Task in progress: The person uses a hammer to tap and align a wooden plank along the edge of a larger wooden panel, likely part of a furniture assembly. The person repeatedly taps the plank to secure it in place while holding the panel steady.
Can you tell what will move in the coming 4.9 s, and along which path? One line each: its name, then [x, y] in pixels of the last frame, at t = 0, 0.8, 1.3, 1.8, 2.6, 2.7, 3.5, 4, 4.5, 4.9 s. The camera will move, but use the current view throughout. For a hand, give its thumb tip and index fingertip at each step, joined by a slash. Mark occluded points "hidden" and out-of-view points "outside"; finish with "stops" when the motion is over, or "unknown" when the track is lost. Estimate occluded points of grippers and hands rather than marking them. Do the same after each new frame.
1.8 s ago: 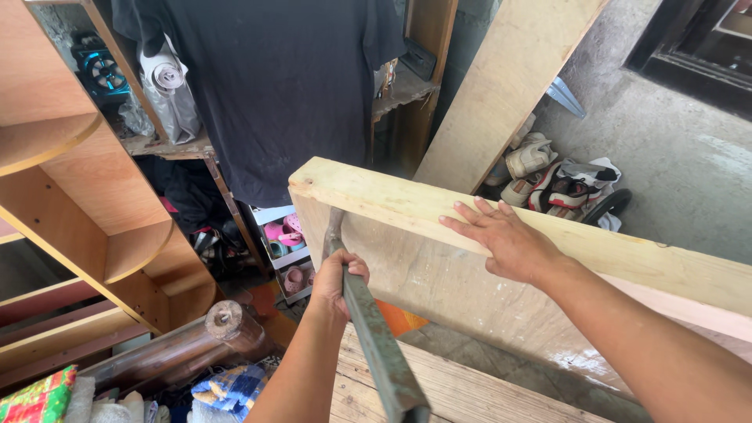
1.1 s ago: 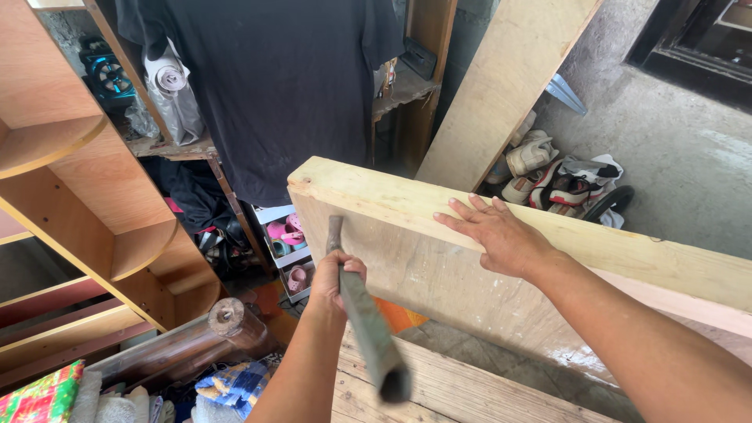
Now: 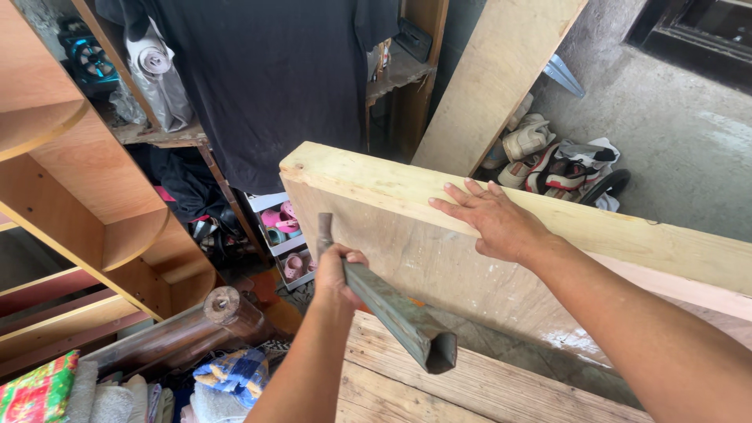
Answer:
claw hammer with long metal handle: [370, 288] [366, 300] [364, 301] [405, 299] [472, 239] [476, 237] [493, 226] [496, 231] [550, 245] [600, 336]
left hand: [350, 248]/[344, 247] [362, 245]/[359, 247] [361, 249]/[357, 252] [369, 253]/[366, 255] [450, 178]/[423, 156] [456, 178]/[427, 151] [451, 203]/[405, 176] [438, 226]/[415, 187] [416, 211]/[419, 182] [382, 214]/[416, 193]
right hand: [487, 241]/[429, 200] [490, 240]/[433, 196] [488, 240]/[431, 196] [486, 238]/[434, 190] [478, 163]/[454, 199] [462, 181]/[456, 212] [479, 239]/[455, 199] [488, 235]/[495, 224] [532, 244]/[544, 263] [567, 349]/[570, 309]

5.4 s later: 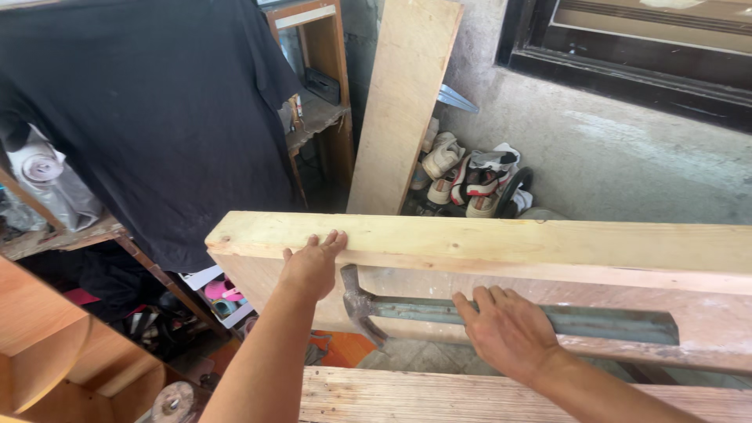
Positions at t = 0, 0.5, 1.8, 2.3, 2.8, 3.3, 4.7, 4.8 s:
claw hammer with long metal handle: [499, 316] [515, 334] [589, 349] [606, 346] [638, 369] [669, 371] [690, 348] [690, 337]
left hand: [315, 268]/[343, 235] [322, 260]/[348, 230] [388, 236]/[372, 221] [399, 240]/[370, 228] [400, 244]/[393, 223] [436, 246]/[398, 218] [426, 229]/[412, 222] [420, 235]/[408, 228]
right hand: [478, 328]/[459, 296] [493, 342]/[476, 305] [549, 356]/[536, 316] [554, 349]/[542, 315] [598, 382]/[579, 338] [634, 388]/[611, 342] [644, 365]/[614, 318] [640, 354]/[618, 310]

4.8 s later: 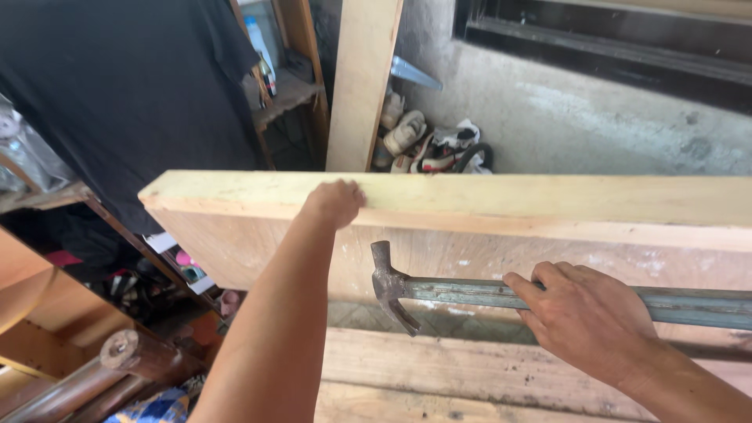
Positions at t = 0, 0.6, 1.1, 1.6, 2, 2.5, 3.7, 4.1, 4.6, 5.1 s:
claw hammer with long metal handle: [570, 298] [578, 285] [587, 290] [599, 276] [598, 283] [616, 293] [587, 325] [586, 301] [614, 351] [666, 368]
left hand: [360, 204]/[354, 198] [386, 203]/[343, 185] [388, 201]/[343, 179] [388, 199]/[342, 183] [395, 200]/[358, 190] [363, 218]/[375, 207] [426, 209]/[378, 209] [459, 221]/[375, 196] [456, 238]/[396, 242] [458, 236]/[396, 230]
right hand: [523, 314]/[511, 273] [531, 300]/[517, 263] [539, 308]/[531, 270] [555, 298]/[543, 260] [563, 297]/[542, 262] [580, 307]/[557, 277] [572, 333]/[544, 318] [551, 343]/[544, 326] [552, 371]/[560, 370] [620, 361]/[568, 325]

